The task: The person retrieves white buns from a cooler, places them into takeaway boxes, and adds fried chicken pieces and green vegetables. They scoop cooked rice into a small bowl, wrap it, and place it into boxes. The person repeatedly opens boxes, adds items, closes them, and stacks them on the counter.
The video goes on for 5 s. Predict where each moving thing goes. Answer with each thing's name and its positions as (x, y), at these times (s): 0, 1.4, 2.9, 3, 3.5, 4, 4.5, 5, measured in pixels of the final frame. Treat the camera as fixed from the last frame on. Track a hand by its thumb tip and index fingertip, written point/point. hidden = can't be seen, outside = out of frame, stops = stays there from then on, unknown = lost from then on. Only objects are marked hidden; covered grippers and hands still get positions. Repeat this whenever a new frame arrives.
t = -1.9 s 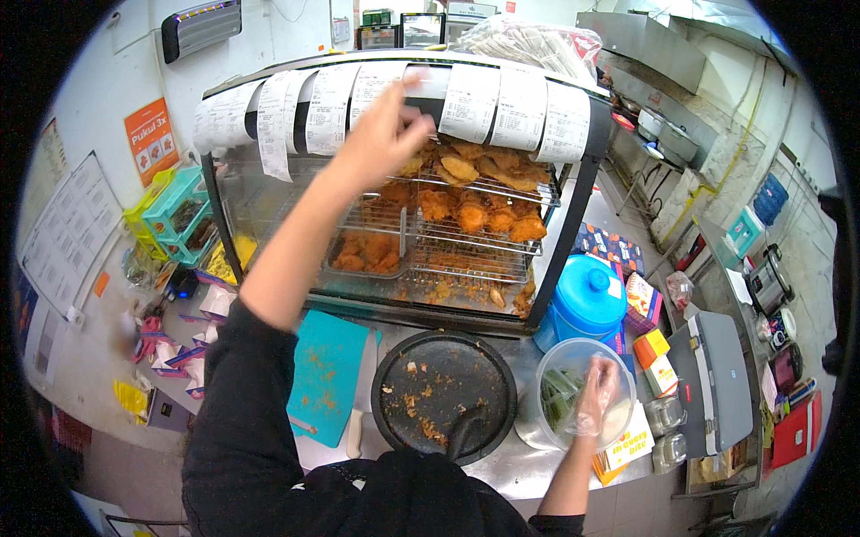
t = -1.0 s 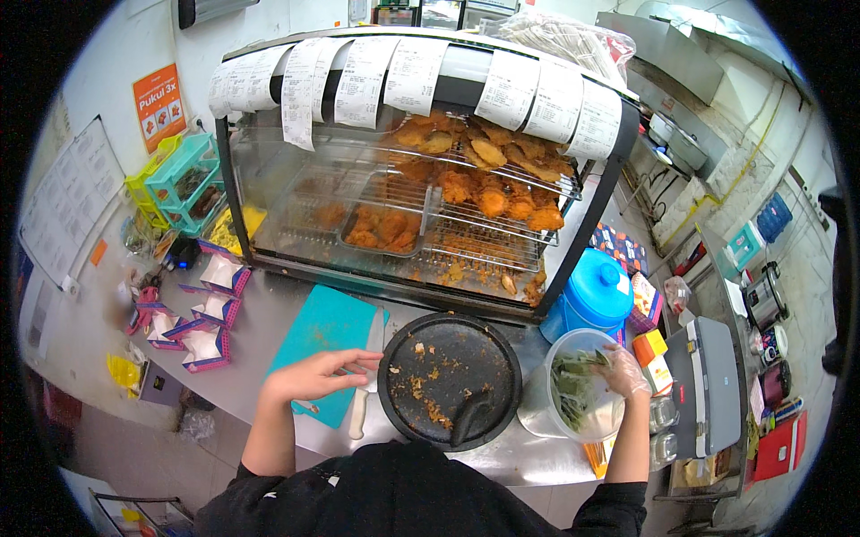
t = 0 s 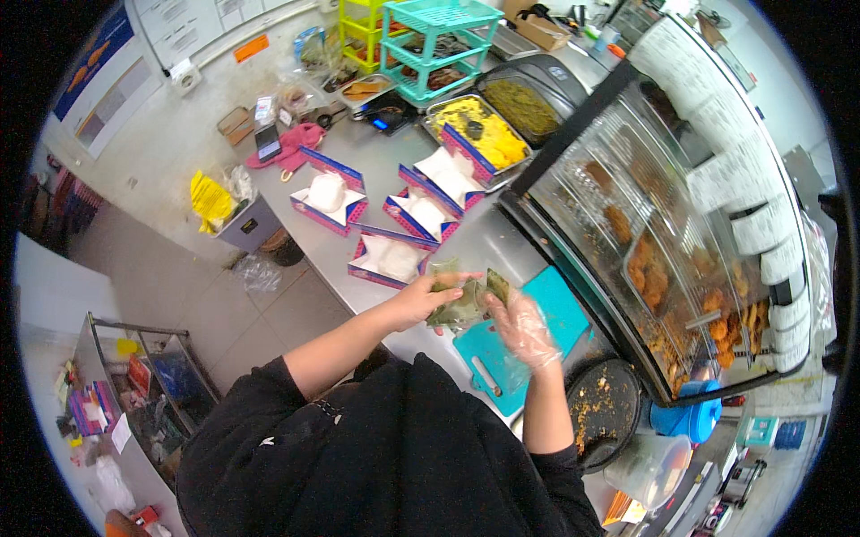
bunch of green vegetable packets: (460, 298) (361, 148) (614, 405) (661, 496) (669, 470) hidden hidden hidden
white order receipt: (781, 263) (781, 263) (781, 263) (781, 263) (787, 298) (494, 251) (286, 101) (317, 108)
small dark scoop cup: (473, 130) (473, 130) (473, 130) (473, 130) (473, 130) (473, 130) (473, 131) (512, 133)
left hand: (464, 293)/(477, 274) (365, 144)/(374, 142) (552, 380)/(616, 332) (612, 391)/(668, 353) (789, 312)/(791, 297) (470, 252)/(507, 240) (269, 109)/(288, 81) (299, 115)/(320, 94)
right hand: (488, 302)/(490, 282) (430, 200)/(434, 196) (603, 412)/(623, 398) (662, 495)/(680, 496) (641, 490)/(661, 490) (691, 361)/(697, 354) (475, 127)/(475, 126) (520, 130)/(527, 131)

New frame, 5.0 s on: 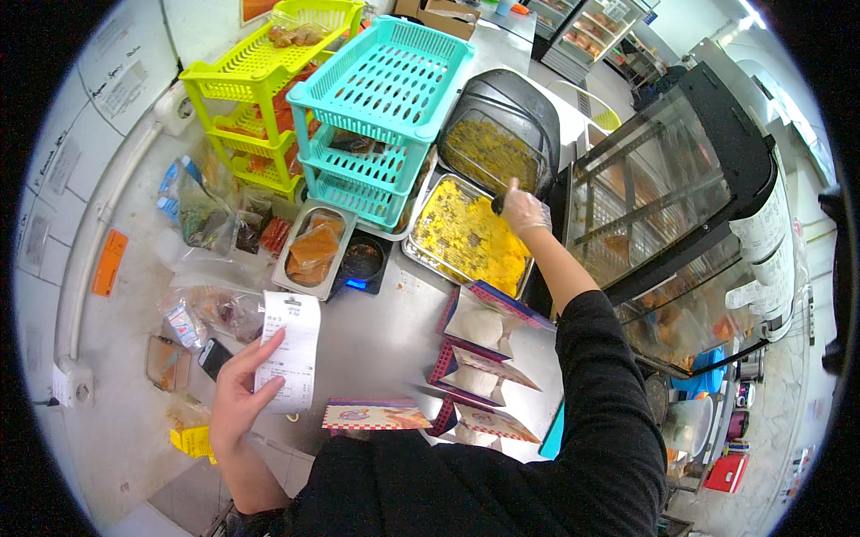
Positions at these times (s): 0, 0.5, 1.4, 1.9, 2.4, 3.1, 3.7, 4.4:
white order receipt: (289, 352) (360, 325) (422, 334) (413, 326) (418, 330) (414, 385) (404, 380) (404, 391)
small dark scoop cup: (499, 204) (497, 206) (521, 233) (480, 306) (496, 241) (528, 255) (516, 312) (508, 250)
left hand: (281, 388)/(280, 335) (348, 352)/(366, 311) (452, 308)/(437, 305) (441, 306)/(433, 305) (440, 307)/(434, 308) (448, 370)/(432, 358) (428, 362)/(417, 360) (432, 369)/(425, 366)
right hand: (507, 197)/(512, 192) (505, 215)/(509, 204) (502, 235)/(522, 222) (479, 336)/(490, 293) (496, 254)/(508, 234) (506, 270)/(521, 253) (494, 329)/(524, 291) (504, 263)/(522, 245)

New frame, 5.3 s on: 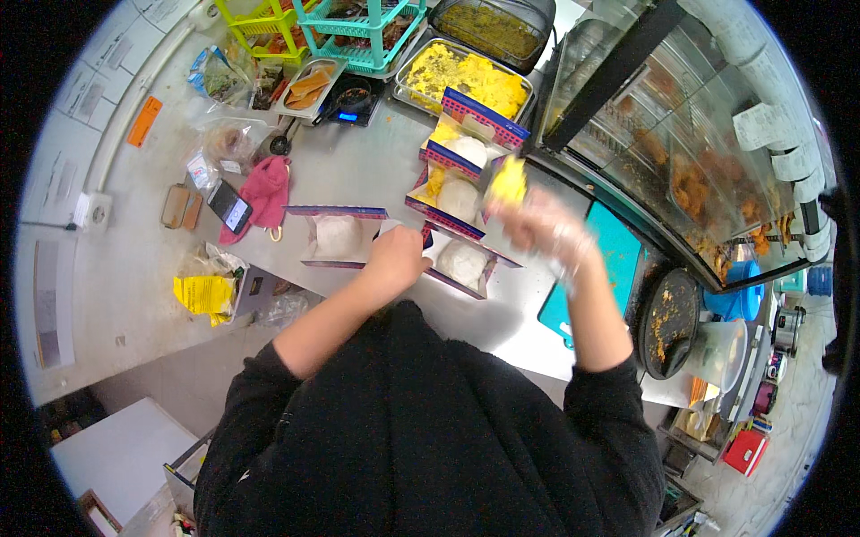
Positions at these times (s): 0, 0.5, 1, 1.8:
white order receipt: (392, 260) (391, 278) (406, 230) (405, 172)
small dark scoop cup: (507, 181) (465, 246) (446, 251) hidden
pink and purple takeaway box: (462, 259) (450, 241) (458, 242) (449, 263)
left hand: (426, 263)/(409, 250) (403, 245)/(407, 234) (417, 255)/(413, 254) (435, 155)/(426, 147)
right hand: (489, 207)/(498, 209) (458, 269)/(473, 242) (456, 268)/(461, 235) (508, 202)/(509, 197)

